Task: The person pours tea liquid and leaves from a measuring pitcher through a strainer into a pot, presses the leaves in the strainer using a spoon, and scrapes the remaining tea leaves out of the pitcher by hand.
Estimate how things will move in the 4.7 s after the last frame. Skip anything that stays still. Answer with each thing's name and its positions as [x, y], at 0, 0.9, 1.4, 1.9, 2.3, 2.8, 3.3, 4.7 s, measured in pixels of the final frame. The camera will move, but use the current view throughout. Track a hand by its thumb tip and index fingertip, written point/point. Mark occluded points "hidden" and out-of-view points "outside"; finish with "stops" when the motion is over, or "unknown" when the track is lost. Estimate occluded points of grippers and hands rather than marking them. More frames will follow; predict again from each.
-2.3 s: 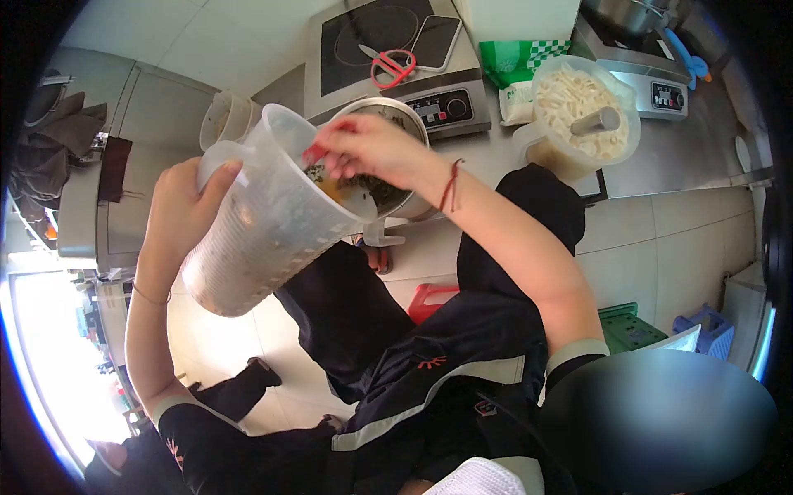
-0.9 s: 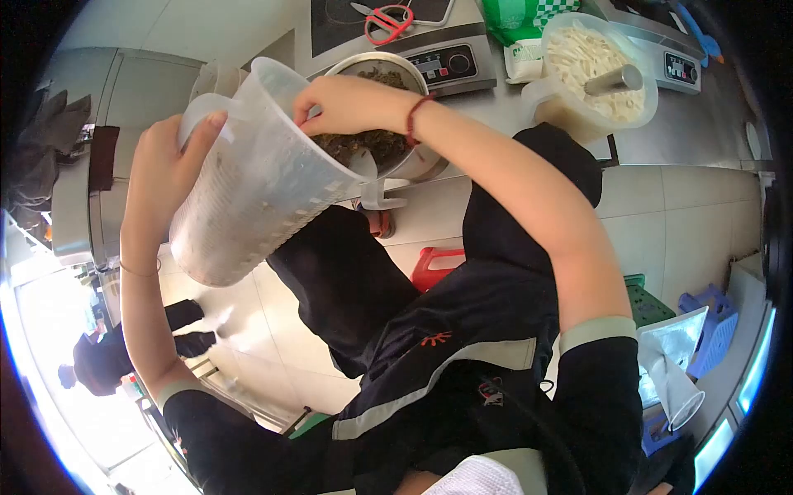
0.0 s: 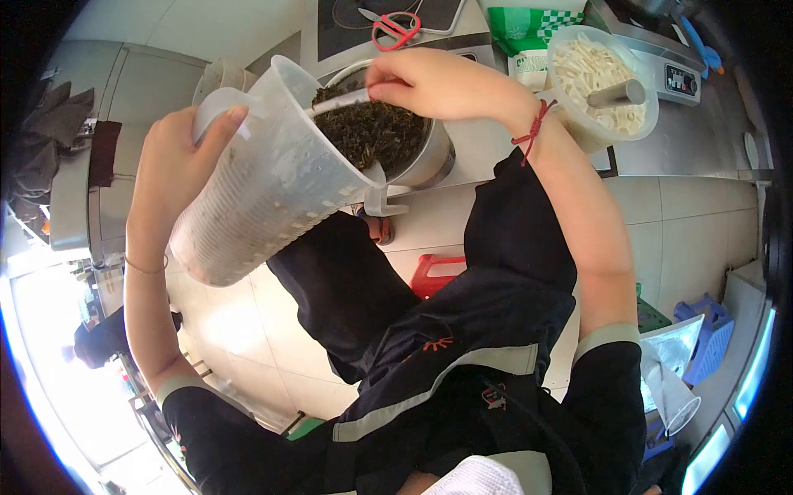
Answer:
large translucent measuring pitcher with tea leaves: [266, 176] [260, 178] [258, 177] [252, 185] [249, 190] [242, 198] [223, 205] [225, 198]
metal slotted spoon with red handle: [342, 101] [397, 101] [354, 163] [397, 131] [323, 132] [392, 137] [374, 106] [388, 89]
left hand: [242, 110]/[214, 137] [219, 138]/[199, 153] [207, 157]/[193, 155] [198, 170]/[186, 167] [201, 175]/[191, 176] [198, 193]/[189, 193] [165, 231]/[168, 223] [150, 245]/[164, 223]
right hand: [382, 103]/[385, 97] [441, 110]/[440, 102] [396, 156]/[392, 152] [443, 125]/[439, 119] [361, 133]/[361, 128] [436, 141]/[433, 133] [421, 119]/[417, 113] [426, 110]/[426, 100]

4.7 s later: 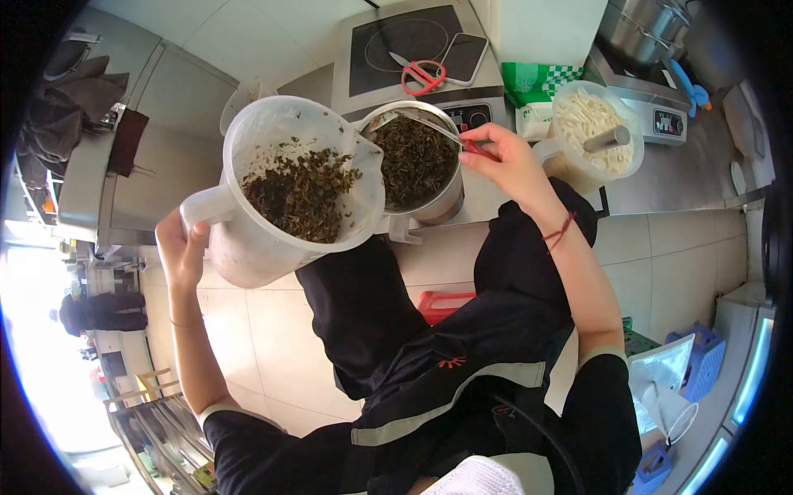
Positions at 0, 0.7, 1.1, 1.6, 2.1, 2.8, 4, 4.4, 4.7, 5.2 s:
large translucent measuring pitcher with tea leaves: [292, 192] [279, 186] [224, 201] [218, 246] [247, 216] stops
metal slotted spoon with red handle: [434, 127] [433, 145] [410, 124] [367, 155] [360, 148] [385, 153] [383, 166] [371, 170] [391, 165] [399, 138]
left hand: [200, 223]/[207, 212] [174, 234]/[194, 221] [137, 256]/[163, 250] [185, 288]/[200, 293] [229, 248]/[246, 254] [243, 255]/[254, 253] [395, 226]/[385, 212] stops
right hand: [463, 147]/[461, 140] [476, 149]/[469, 164] [455, 120]/[452, 124] [388, 141]/[384, 134] [370, 144]/[368, 129] [397, 140]/[404, 131] [383, 163]/[367, 151] [370, 159]/[358, 148] [392, 154]/[381, 144] [397, 132]/[390, 117]

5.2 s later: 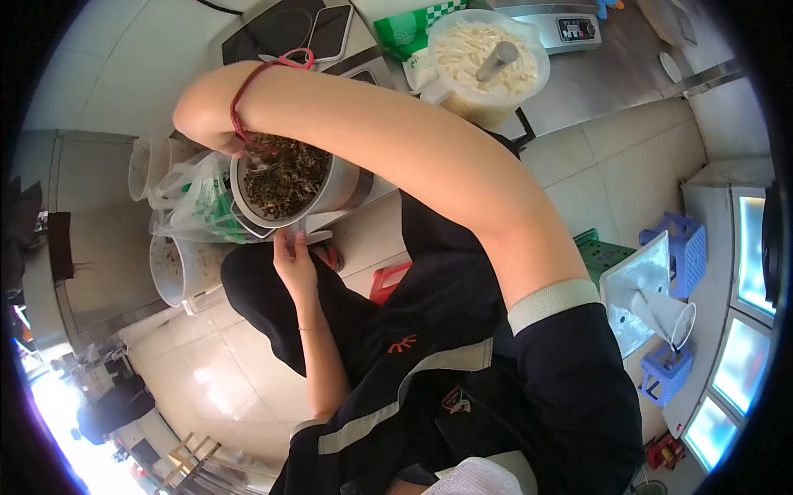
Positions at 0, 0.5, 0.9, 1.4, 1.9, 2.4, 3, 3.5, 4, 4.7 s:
metal slotted spoon with red handle: [253, 156] [257, 164] [260, 169] [234, 159] [235, 156] [244, 160] [228, 178] [243, 194] [240, 188] [243, 182]
clear plastic bag with green packet and tea leaves: [203, 200] [203, 200] [203, 200] [203, 200] [203, 200] [203, 200] [197, 212] [197, 222] [203, 212] [197, 211]
left hand: [300, 230]/[289, 222] [299, 230]/[290, 224] [299, 231]/[292, 226] [301, 230]/[291, 224] [299, 229]/[288, 219] [208, 251]/[209, 236] [211, 228]/[210, 225] [186, 263]/[184, 263] [225, 168]/[223, 164] [215, 178]/[217, 169]
right hand: [247, 151]/[238, 138] [257, 158]/[244, 149] [263, 163]/[253, 150] [239, 136]/[246, 120] [239, 138]/[237, 125] [250, 152]/[251, 137] [232, 157]/[231, 143] [246, 179]/[241, 165] [242, 180]/[237, 168] [243, 175]/[242, 161]

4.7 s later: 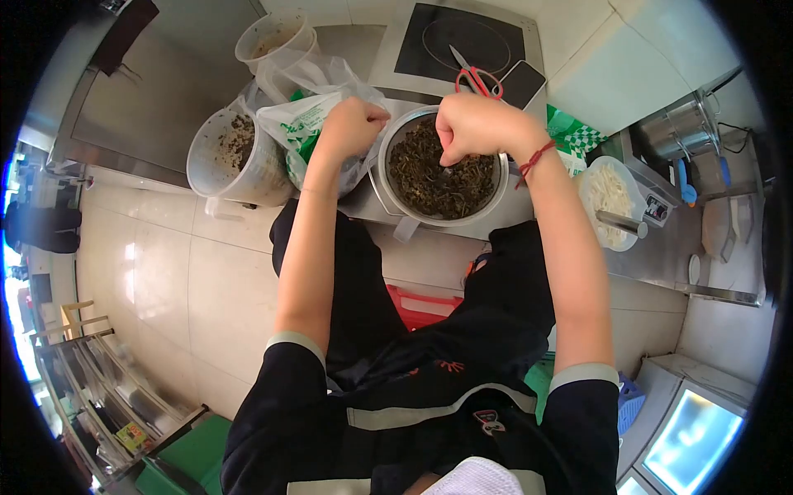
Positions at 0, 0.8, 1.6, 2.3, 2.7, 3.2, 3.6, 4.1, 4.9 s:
metal slotted spoon with red handle: [446, 167] [425, 177] [448, 166] [410, 141] [466, 139] [464, 166] [464, 172] [476, 186] [477, 179]
clear plastic bag with green packet and tea leaves: [315, 129] [333, 135] stops
left hand: [379, 123]/[383, 116] [294, 138]/[293, 109] [286, 154]/[285, 122] [286, 152]/[288, 120] [296, 149]/[299, 118] [295, 147]/[297, 118] [302, 144]/[302, 115] [290, 150]/[290, 121] [288, 150]/[284, 121]
right hand: [452, 163]/[460, 151] [430, 173]/[440, 160] [476, 160]/[486, 156] [418, 136]/[423, 125] [492, 131]/[506, 127] [479, 160]/[492, 152] [482, 175]/[496, 168] [497, 208]/[505, 210] [496, 212]/[502, 202]

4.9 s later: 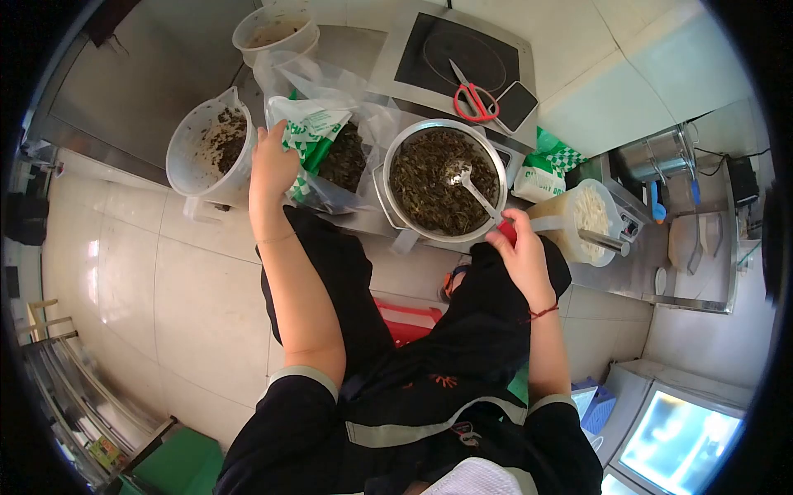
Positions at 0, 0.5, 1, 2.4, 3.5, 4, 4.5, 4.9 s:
metal slotted spoon with red handle: [481, 198] [490, 191] [491, 189] [212, 144] hidden hidden hidden hidden
round metal mesh strainer: [445, 179] [445, 179] [445, 179] [445, 179] [445, 179] [450, 184] [463, 140] [330, 119]
clear plastic bag with green packet and tea leaves: [330, 142] [333, 141] [333, 144] [299, 148] [328, 143] [328, 141] [319, 144] [313, 161]
left hand: [285, 152]/[282, 120] [296, 150]/[285, 116] [293, 146]/[281, 114] [302, 161]/[301, 141] [297, 154]/[273, 125] [295, 152]/[262, 122] [288, 159]/[257, 123] [275, 159]/[250, 118]
right hand: [498, 231]/[504, 221] [496, 233]/[501, 228] [497, 228]/[503, 226] [236, 124]/[226, 121] [416, 230]/[399, 227] [470, 240]/[480, 245] [509, 202]/[519, 203] [362, 132]/[362, 125]

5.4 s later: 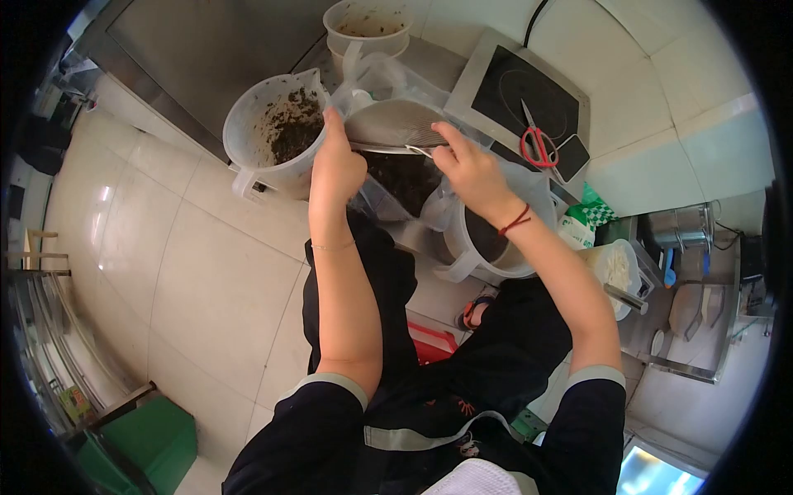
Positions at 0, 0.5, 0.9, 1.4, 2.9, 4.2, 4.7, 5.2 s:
round metal mesh strainer: [396, 129] [426, 112] [423, 115] [433, 118] [480, 111] [560, 192] [510, 216] [505, 212]
clear plastic bag with green packet and tea leaves: [396, 171] [407, 164] [407, 163] [407, 163] [402, 161] [417, 157] [423, 163] [415, 163]
left hand: [348, 160]/[333, 111] [372, 145]/[364, 96] [373, 149]/[356, 102] [370, 149]/[350, 100] [361, 156]/[339, 105] [369, 135]/[357, 106] [370, 124]/[359, 104] [222, 158]/[223, 163]
right hand: [444, 161]/[444, 156] [478, 135]/[476, 129] [477, 141]/[477, 137] [483, 145]/[483, 141] [552, 164]/[551, 157] [588, 266]/[591, 256] [556, 277]/[557, 271] [553, 268]/[545, 274]

